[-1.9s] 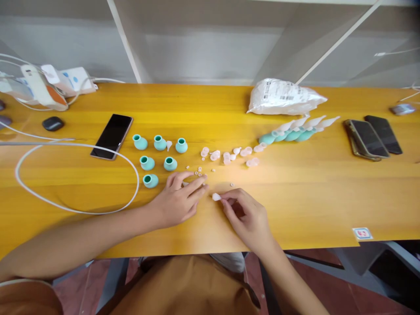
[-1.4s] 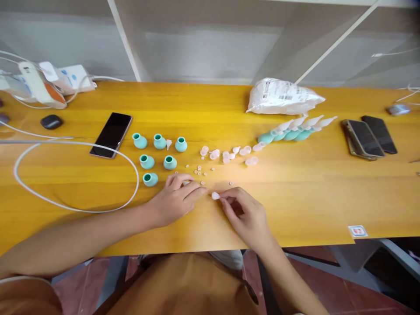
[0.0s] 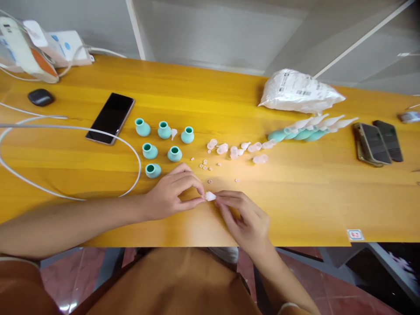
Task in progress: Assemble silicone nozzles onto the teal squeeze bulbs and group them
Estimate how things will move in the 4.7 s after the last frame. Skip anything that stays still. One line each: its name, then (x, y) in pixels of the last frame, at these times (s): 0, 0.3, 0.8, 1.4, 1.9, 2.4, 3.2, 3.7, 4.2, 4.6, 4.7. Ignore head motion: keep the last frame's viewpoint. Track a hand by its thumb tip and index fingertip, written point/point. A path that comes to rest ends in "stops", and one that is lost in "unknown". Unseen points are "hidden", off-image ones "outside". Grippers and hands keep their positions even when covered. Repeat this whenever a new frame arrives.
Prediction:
left hand: (205, 198)/(203, 196) (207, 199)/(205, 197) (209, 204)/(206, 202) (208, 204)/(210, 204) (206, 200)/(205, 201) (207, 203)/(211, 202) (209, 205)/(208, 201) (209, 203)/(212, 201) (208, 204)/(212, 200) (204, 202)/(213, 194) (204, 200)/(211, 195)
right hand: (221, 204)/(215, 202) (221, 204)/(217, 204) (217, 205)/(212, 197) (214, 206)/(209, 203) (214, 206)/(209, 202) (214, 205)/(210, 204) (214, 206)/(209, 205) (213, 207)/(208, 205) (213, 209)/(207, 207) (210, 201)/(210, 202) (209, 200)/(210, 202)

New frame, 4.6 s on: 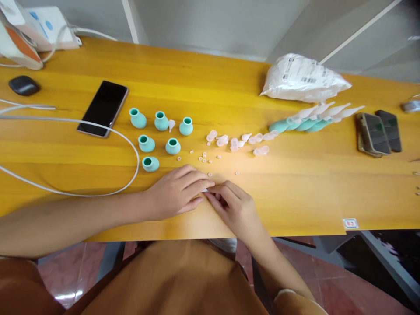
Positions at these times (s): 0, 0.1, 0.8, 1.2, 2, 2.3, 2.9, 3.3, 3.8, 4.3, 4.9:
clear plastic connector tube: (234, 144) (234, 144) (235, 146) (229, 149) (204, 198) (200, 200) (201, 196) (201, 192) (201, 191) stops
tiny translucent valve ring: (210, 161) (210, 161) (210, 161) (210, 161) (210, 161) (210, 161) (213, 170) (210, 188) (210, 187) (207, 189) hidden
left hand: (204, 195)/(212, 187) (203, 193)/(210, 188) (190, 188)/(202, 181) (190, 178)/(196, 172) (202, 201)/(209, 196) (203, 199)/(204, 197) (204, 198)/(205, 194) (204, 198)/(205, 191) (203, 198)/(204, 189) stops
right hand: (209, 193)/(209, 195) (208, 193)/(209, 195) (234, 151)/(233, 141) (231, 151)/(229, 150) (204, 198)/(205, 189) (216, 163)/(216, 160) (215, 170)/(213, 170) (214, 187)/(207, 188) (213, 188)/(207, 188) (210, 194)/(205, 190) (216, 191)/(208, 180)

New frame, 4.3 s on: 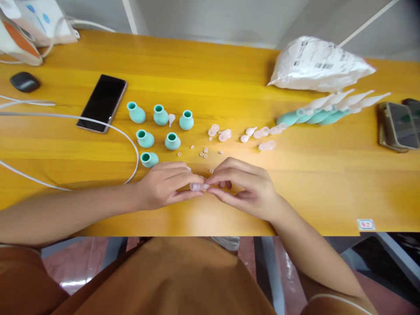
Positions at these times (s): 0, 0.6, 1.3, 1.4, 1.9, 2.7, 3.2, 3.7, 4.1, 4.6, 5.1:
white silicone nozzle tip: (203, 180) (203, 180) (203, 180) (203, 180) (206, 180) (210, 177) (213, 175) (217, 181) (214, 180) (212, 181) (212, 183)
left hand: (204, 195)/(204, 186) (203, 196)/(202, 185) (200, 196)/(202, 185) (200, 194)/(203, 183) (197, 188)/(204, 181) (198, 191)/(206, 189) (194, 189)/(194, 179) (193, 190)/(196, 180) (194, 190)/(196, 179) (200, 191)/(198, 180) (201, 193)/(198, 182)
right hand: (210, 191)/(204, 187) (216, 188)/(206, 176) (223, 185)/(209, 172) (224, 179)/(212, 171) (215, 181)/(211, 180) (203, 184)/(203, 177) (213, 181)/(211, 175) (214, 189)/(214, 180) (219, 184)/(211, 177) (218, 182)/(215, 181) (221, 184)/(217, 187)

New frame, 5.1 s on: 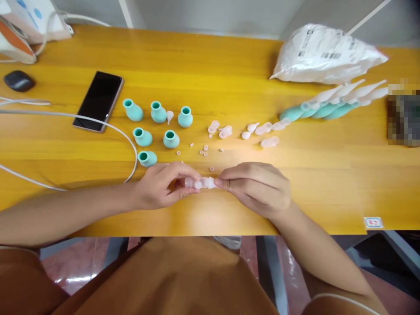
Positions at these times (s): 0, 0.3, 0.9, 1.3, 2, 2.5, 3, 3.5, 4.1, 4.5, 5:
white silicone nozzle tip: (211, 183) (211, 183) (210, 183) (211, 182) (209, 183) (208, 194) (208, 190) (223, 194) (239, 166) stops
clear plastic connector tube: (196, 183) (195, 183) (195, 183) (195, 183) (196, 185) (198, 197) (198, 192) (208, 194) (223, 166) stops
teal squeeze bulb: (148, 158) (148, 158) (148, 158) (148, 158) (148, 158) (148, 158) (148, 158) (148, 158) (163, 168) (174, 175) (188, 184)
left hand: (200, 193)/(198, 181) (200, 192)/(198, 181) (197, 191)/(198, 185) (198, 191)/(196, 186) (201, 193)/(195, 189) (197, 203)/(194, 199) (198, 199)/(195, 195) (201, 222)/(207, 190) (150, 170)/(144, 169) (151, 176)/(152, 183) (190, 192)/(188, 180)
right hand: (221, 183)/(217, 186) (217, 183)/(216, 186) (210, 190)/(212, 185) (208, 189)/(214, 184) (207, 190)/(218, 189) (207, 204)/(217, 198) (207, 200)/(218, 194) (229, 193)/(241, 211) (251, 154)/(254, 184) (252, 150)/(255, 179) (250, 154)/(255, 180)

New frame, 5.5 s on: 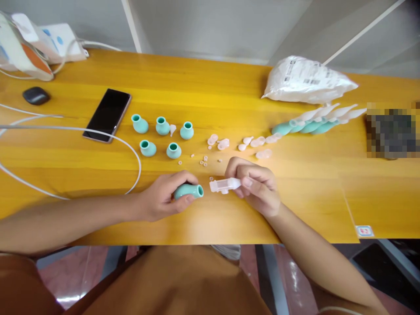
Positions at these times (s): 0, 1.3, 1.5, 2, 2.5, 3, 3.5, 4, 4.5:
white silicone nozzle tip: (235, 184) (219, 185) (222, 181) (220, 184) (217, 186) (216, 187) (215, 189) stops
clear plastic connector tube: (219, 186) (206, 188) (207, 186) (207, 188) (206, 191) stops
right hand: (240, 180)/(246, 198) (225, 187)/(212, 181) (226, 186)/(213, 186) (225, 189)/(213, 192) (225, 190)/(213, 190) (224, 188)/(209, 184) (223, 188)/(208, 185) (219, 194)/(206, 184) (218, 192)/(205, 187)

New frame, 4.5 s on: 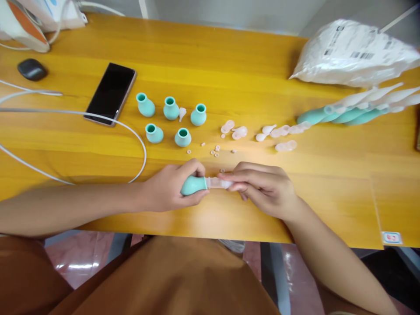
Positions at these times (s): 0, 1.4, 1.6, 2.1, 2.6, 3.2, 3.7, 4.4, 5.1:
white silicone nozzle tip: (226, 184) (225, 187) (225, 189) (223, 191) (230, 183) (243, 195) (278, 168) outside outside
clear plastic connector tube: (215, 183) (214, 187) (215, 188) (213, 190) (217, 184) (225, 189) (255, 170) (412, 118) outside
teal squeeze bulb: (194, 185) (194, 188) (195, 190) (195, 191) (196, 186) (210, 188) (246, 175) (393, 124) (382, 125)
left hand: (206, 192)/(200, 180) (203, 196)/(200, 184) (203, 196)/(201, 185) (203, 197)/(202, 186) (206, 196)/(203, 183) (212, 208)/(205, 176) (198, 189)/(206, 181) (192, 190)/(200, 198) (193, 192)/(199, 202)
right hand: (231, 185)/(217, 179) (229, 190)/(216, 181) (229, 192)/(215, 182) (227, 195)/(213, 183) (230, 188)/(219, 179) (214, 205)/(217, 183) (229, 182)/(233, 162) (356, 131)/(383, 121) outside

